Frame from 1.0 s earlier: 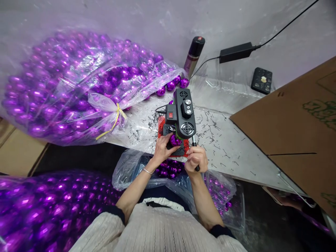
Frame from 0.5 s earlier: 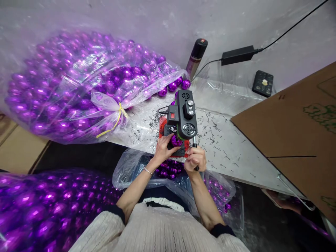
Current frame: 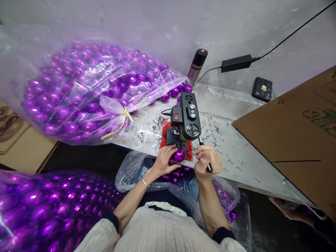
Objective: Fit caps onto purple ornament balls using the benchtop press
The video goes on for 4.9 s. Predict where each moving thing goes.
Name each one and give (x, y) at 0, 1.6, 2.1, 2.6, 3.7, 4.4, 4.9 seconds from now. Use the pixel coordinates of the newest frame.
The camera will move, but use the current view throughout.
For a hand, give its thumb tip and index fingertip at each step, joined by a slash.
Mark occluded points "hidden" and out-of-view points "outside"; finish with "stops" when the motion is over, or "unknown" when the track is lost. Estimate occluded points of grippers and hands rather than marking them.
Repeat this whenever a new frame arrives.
black press lever handle: (207, 163) (208, 155) stops
clear bag of purple balls with yellow tie: (100, 92) hidden (101, 82) (100, 88) (105, 88) stops
shiny purple ornament ball: hidden hidden hidden hidden (155, 133) (172, 141) (177, 144)

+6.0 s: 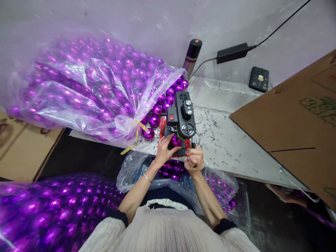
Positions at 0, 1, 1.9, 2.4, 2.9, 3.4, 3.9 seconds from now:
black press lever handle: (194, 155) (202, 160) (206, 159) (201, 161) (197, 158) (209, 155) (203, 159)
shiny purple ornament ball: (149, 134) (150, 132) (173, 140) (176, 140) (176, 140) (176, 144) hidden
left hand: (180, 147)/(175, 135) (159, 131)/(153, 127) (177, 145)/(172, 133) (180, 148)/(174, 134) (180, 146)/(174, 134) (179, 153)/(175, 139) (160, 123)/(156, 115)
right hand: (192, 160)/(185, 158) (198, 154)/(192, 160) (200, 151)/(193, 157) (197, 157)/(191, 160) (196, 160)/(188, 160) (204, 148)/(195, 155) (200, 151)/(193, 159)

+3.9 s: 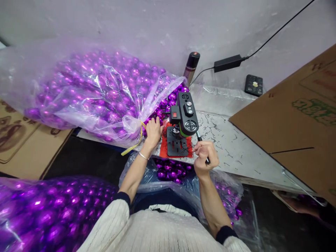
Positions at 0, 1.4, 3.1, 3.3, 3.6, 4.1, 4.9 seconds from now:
shiny purple ornament ball: (157, 123) (178, 142) hidden hidden hidden hidden hidden
shiny purple ornament ball: hidden hidden (163, 119) (163, 133) (172, 139) (178, 142) (179, 143)
left hand: (163, 126)/(158, 118) (182, 149)/(177, 136) (167, 120)/(163, 114) (163, 133)/(160, 128) (176, 141)/(169, 134) (182, 149)/(177, 136) (183, 149)/(178, 136)
right hand: (201, 147)/(195, 156) (199, 155)/(192, 158) (202, 147)/(196, 155) (204, 143)/(197, 154) (205, 143)/(197, 153) (203, 146)/(196, 154) (199, 155)/(191, 159)

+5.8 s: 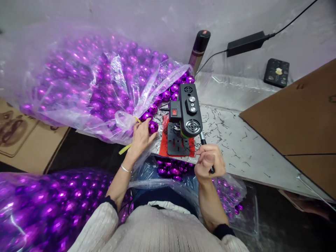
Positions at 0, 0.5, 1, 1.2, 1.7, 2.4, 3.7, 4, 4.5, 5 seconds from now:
black press lever handle: (208, 161) (209, 161) (208, 160) (209, 161) (206, 162) (197, 156) (213, 156) (212, 158) (202, 161) (195, 157)
shiny purple ornament ball: (153, 127) (165, 140) (174, 141) (175, 141) (179, 140) (179, 140) hidden hidden hidden hidden
shiny purple ornament ball: hidden (152, 120) (152, 120) (152, 120) (152, 120) (152, 120) (172, 138) (178, 140) stops
left hand: (156, 132)/(151, 120) (168, 142)/(163, 129) (180, 146)/(174, 133) (180, 146)/(176, 134) (183, 148)/(177, 135) (184, 147)/(178, 134) (175, 143)/(169, 132) (181, 146)/(177, 133) stops
right hand: (206, 153)/(197, 162) (205, 153)/(197, 162) (204, 153)/(196, 161) (203, 153)/(196, 160) (202, 157)/(194, 161) (195, 160)/(189, 160) (209, 147)/(200, 159) (206, 149)/(198, 157) (200, 159)/(192, 161) (195, 159)/(190, 160)

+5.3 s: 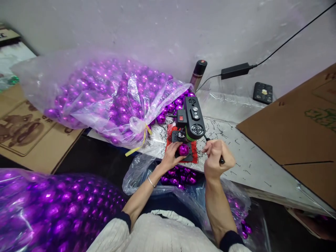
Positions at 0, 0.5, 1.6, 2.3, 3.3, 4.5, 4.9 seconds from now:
black press lever handle: (216, 153) (211, 159) (212, 158) (212, 153) stops
shiny purple ornament ball: (183, 149) (180, 182) hidden hidden hidden hidden hidden
shiny purple ornament ball: hidden (160, 118) (172, 143) (251, 214) hidden hidden hidden
shiny purple ornament ball: hidden hidden hidden hidden (164, 111) (173, 156) (176, 144)
left hand: (186, 158)/(182, 144) (164, 117)/(157, 113) (169, 140)/(171, 140) (180, 165)/(184, 167) (165, 118)/(164, 111) (173, 155)/(171, 150) (180, 148)/(174, 139)
right hand: (213, 144)/(204, 155) (207, 151)/(200, 159) (207, 150)/(201, 159) (239, 208)/(264, 207) unknown

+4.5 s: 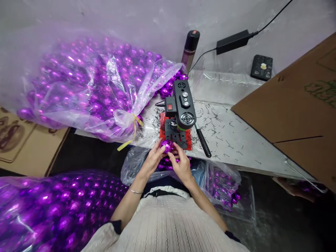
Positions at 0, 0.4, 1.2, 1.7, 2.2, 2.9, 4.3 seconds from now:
black press lever handle: (203, 143) (203, 143) (203, 143) (203, 143) (199, 151) (194, 150) (201, 149)
shiny purple ornament ball: (167, 146) (170, 134) (174, 134) (176, 135) (178, 135) (177, 135) hidden
left hand: (166, 146)/(165, 140) (174, 137)/(167, 129) (180, 140)/(173, 128) (182, 141)/(176, 129) (182, 140)/(176, 131) (183, 140)/(177, 131) (162, 99)/(162, 103)
right hand: (169, 153)/(171, 142) (177, 160)/(173, 155) (183, 162)/(180, 156) (194, 155)/(213, 138) (196, 147)/(190, 151) (194, 151)/(188, 152) (197, 142)/(191, 150)

